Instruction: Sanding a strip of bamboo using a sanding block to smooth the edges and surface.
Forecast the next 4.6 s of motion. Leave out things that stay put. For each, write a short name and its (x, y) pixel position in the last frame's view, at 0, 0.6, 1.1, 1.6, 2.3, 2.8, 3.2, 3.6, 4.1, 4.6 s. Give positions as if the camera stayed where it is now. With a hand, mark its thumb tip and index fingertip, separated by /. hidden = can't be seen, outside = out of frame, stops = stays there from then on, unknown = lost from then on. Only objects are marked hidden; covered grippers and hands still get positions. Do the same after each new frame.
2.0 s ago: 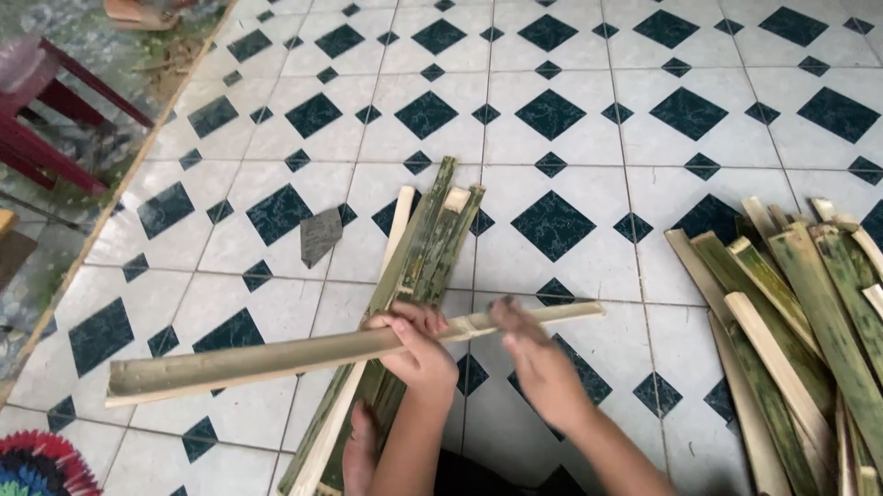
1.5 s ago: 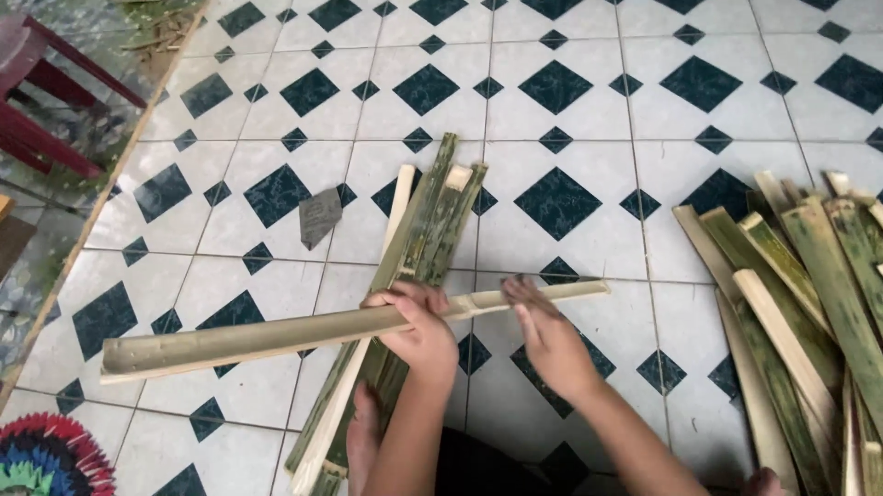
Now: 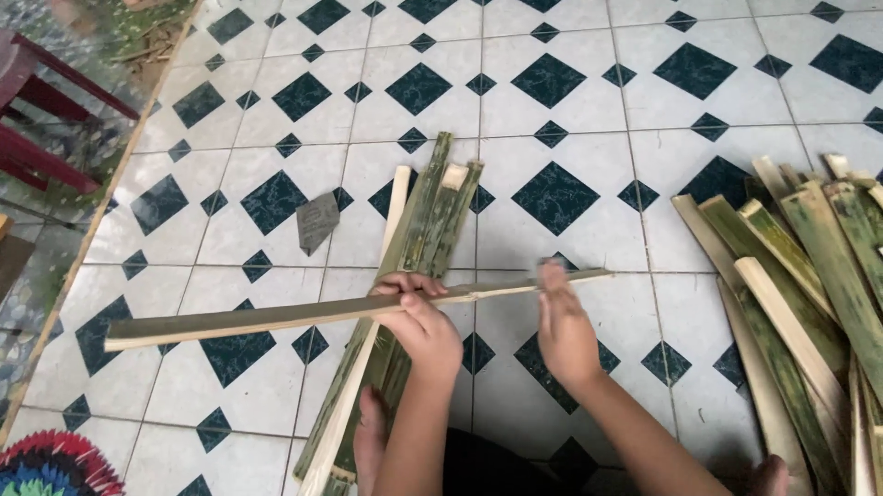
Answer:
long pale bamboo strip: (353, 307) (350, 304) (347, 324) (359, 333) (374, 351) (373, 351) (372, 352) (370, 353) (374, 353) (377, 367)
small gray sandpaper piece: (548, 274) (529, 272) (506, 285) (525, 268) (516, 280) (529, 267) (537, 276) (520, 279) (521, 298) (513, 308)
left hand: (405, 296)/(401, 288) (359, 281)/(392, 290) (359, 298)/(403, 323) (392, 303)/(410, 335) (449, 337)/(428, 367) (449, 339)/(422, 366) (453, 337)/(423, 362) (455, 330)/(429, 359) (453, 329)/(422, 354) (466, 346)/(440, 373)
right hand: (542, 296)/(543, 264) (537, 303)/(523, 274) (519, 325)/(498, 287) (541, 297)/(521, 274) (519, 329)/(503, 288) (541, 303)/(522, 278) (538, 314)/(514, 283) (522, 319)/(510, 279) (547, 316)/(514, 284) (552, 310)/(518, 296)

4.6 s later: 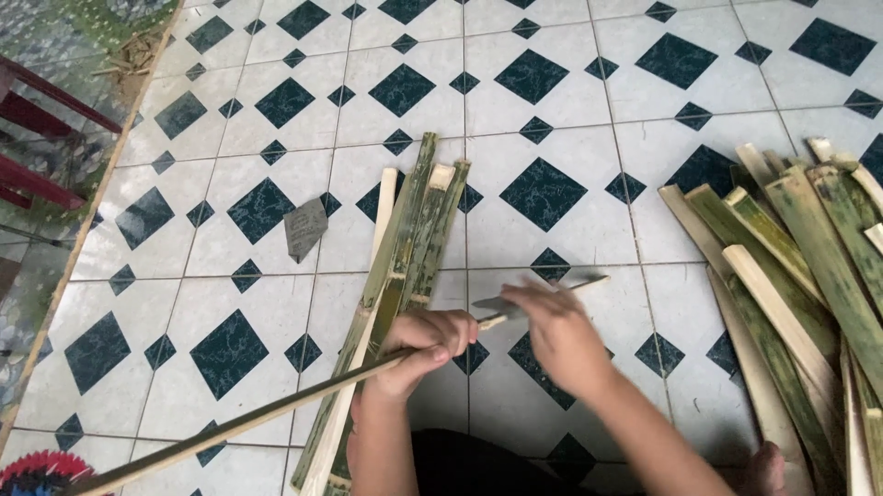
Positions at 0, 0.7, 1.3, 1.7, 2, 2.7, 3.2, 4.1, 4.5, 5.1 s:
long pale bamboo strip: (359, 373) (355, 370) (356, 359) (354, 376) (360, 374) (364, 364) (361, 356) (356, 355) (353, 344) (356, 342)
small gray sandpaper piece: (498, 306) (511, 313) (504, 313) (502, 310) (509, 307) (515, 313) (519, 301) (508, 301) (503, 296) (520, 291)
left hand: (447, 349)/(423, 376) (442, 345)/(418, 371) (440, 345)/(409, 366) (440, 358)/(415, 377) (442, 361)/(415, 382) (438, 347)/(416, 374) (431, 342)/(407, 366) (425, 336)/(408, 364) (412, 310)/(403, 353) (413, 303)/(404, 347)
right hand: (537, 307)/(503, 294) (516, 331)/(505, 305) (512, 334)/(504, 305) (520, 324)/(510, 305) (528, 319)/(517, 296) (517, 328)/(503, 305) (531, 314)/(509, 288) (508, 329)/(491, 283) (507, 332)/(485, 280) (512, 324)/(495, 275)

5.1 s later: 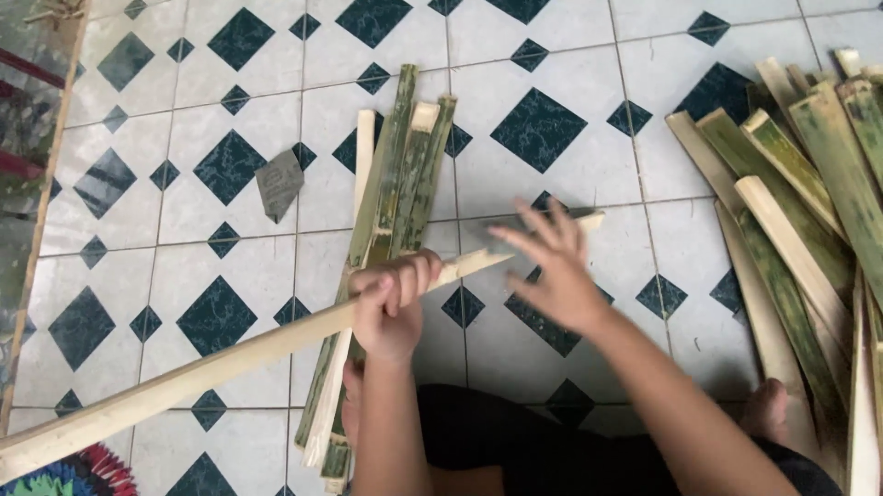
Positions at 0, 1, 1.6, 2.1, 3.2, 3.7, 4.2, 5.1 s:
long pale bamboo strip: (328, 321) (330, 310) (322, 297) (310, 302) (338, 332) (351, 340) (370, 356) (349, 347)
small gray sandpaper piece: (513, 241) (521, 215) (563, 255) (471, 274) (508, 229) (503, 222) (484, 249) (527, 219)
left hand: (389, 273)/(385, 320) (367, 254)/(389, 302) (365, 251)/(379, 299) (316, 258)/(365, 295) (325, 290)/(389, 312) (368, 278)/(410, 320) (420, 290)/(430, 336) (389, 289)/(415, 328)
right hand: (507, 278)/(485, 226) (508, 276)/(496, 221) (554, 267)/(540, 254) (495, 293)/(482, 285) (518, 258)/(500, 215) (509, 251)/(484, 215) (510, 274)/(470, 250) (546, 237)/(506, 210)

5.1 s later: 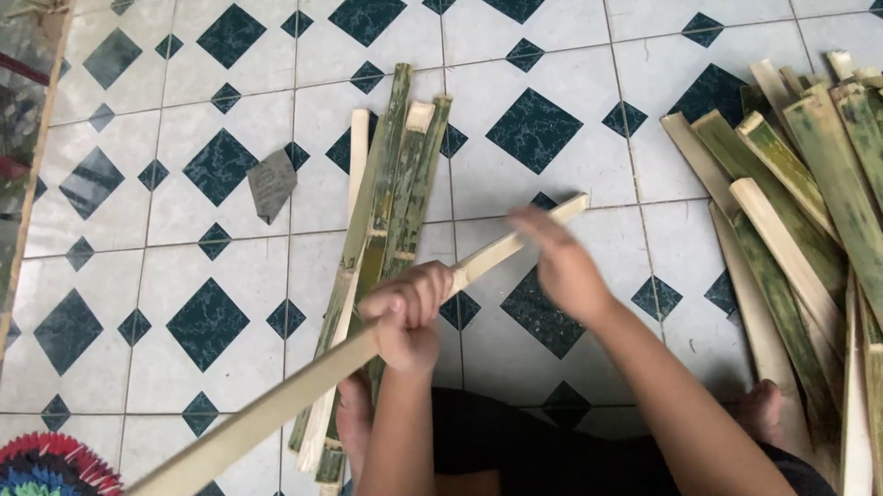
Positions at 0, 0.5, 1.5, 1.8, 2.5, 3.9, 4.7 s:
small gray sandpaper piece: (527, 223) (528, 233) (537, 227) (516, 238) (506, 250) (480, 264) (488, 256)
left hand: (391, 295)/(417, 334) (399, 291)/(416, 334) (405, 291)/(437, 334) (390, 285)/(425, 327) (389, 287)/(417, 331) (385, 285)/(403, 330) (406, 291)/(428, 324)
right hand: (546, 242)/(506, 215) (552, 252)/(510, 219) (560, 247)/(518, 219) (538, 261)/(494, 229) (520, 263)/(489, 233) (508, 280)/(478, 241) (507, 270)/(471, 252)

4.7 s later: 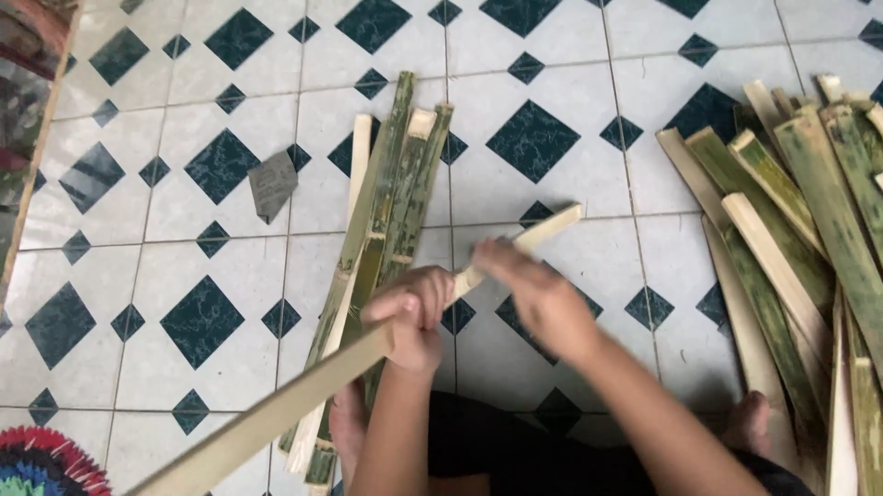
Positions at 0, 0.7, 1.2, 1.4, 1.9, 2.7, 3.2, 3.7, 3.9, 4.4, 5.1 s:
long pale bamboo strip: (359, 357) (357, 356) (351, 358) (348, 350) (344, 336) (343, 339) (334, 338) (328, 332) (329, 332) (329, 331) (322, 325)
small gray sandpaper piece: (486, 258) (480, 268) (489, 254) (492, 252) (503, 240) (503, 246) (513, 234) (521, 233) (514, 236) (506, 246) (521, 233)
left hand: (407, 288)/(426, 322) (398, 289)/(419, 329) (399, 292)/(415, 335) (390, 286)/(410, 332) (394, 279)/(404, 316) (395, 280)/(408, 321) (392, 281)/(402, 322) (384, 278)/(390, 318) stops
right hand: (504, 273)/(469, 254) (507, 288)/(463, 266) (506, 278)/(467, 256) (512, 264)/(477, 240) (522, 257)/(490, 233) (525, 264)/(492, 231) (533, 251)/(498, 221) (540, 250)/(512, 218) (533, 247)/(504, 222) (528, 252)/(488, 231) (544, 243)/(513, 225)

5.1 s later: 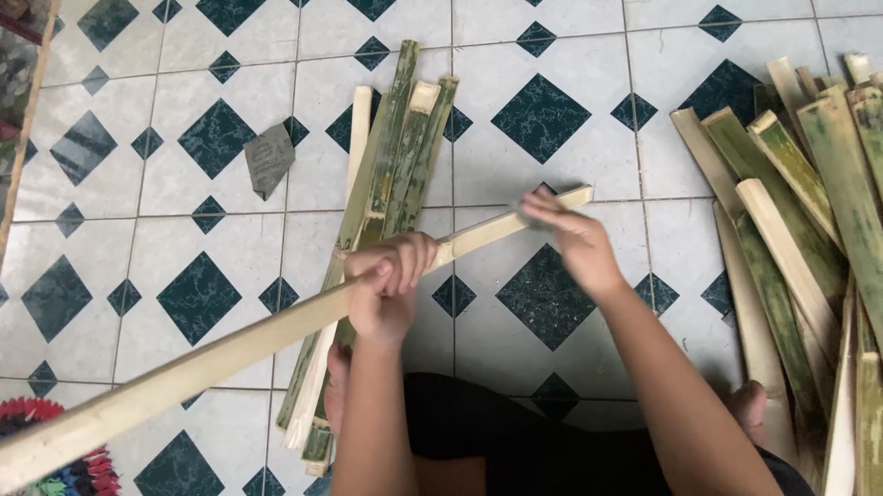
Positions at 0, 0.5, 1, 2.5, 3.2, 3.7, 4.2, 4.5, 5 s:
long pale bamboo strip: (322, 310) (332, 324) (326, 320) (340, 319) (335, 309) (324, 309) (334, 322) (334, 318) (340, 322)
small gray sandpaper piece: (531, 211) (519, 236) (534, 213) (533, 220) (539, 212) (523, 218) (530, 213) (538, 210) (564, 218)
left hand: (390, 259)/(390, 299) (405, 279)/(396, 315) (397, 283)/(390, 314) (419, 292)/(395, 316) (412, 273)/(402, 307) (385, 276)/(373, 302) (409, 300)/(384, 321) (406, 300)/(385, 318) (416, 310)/(380, 320)
right hand: (556, 222)/(524, 202) (545, 233)/(505, 216) (568, 223)/(527, 201) (555, 230)/(531, 207) (558, 230)/(532, 198) (494, 263)/(514, 225) (554, 240)/(511, 207) (566, 242)/(528, 204) (580, 229)/(553, 193)

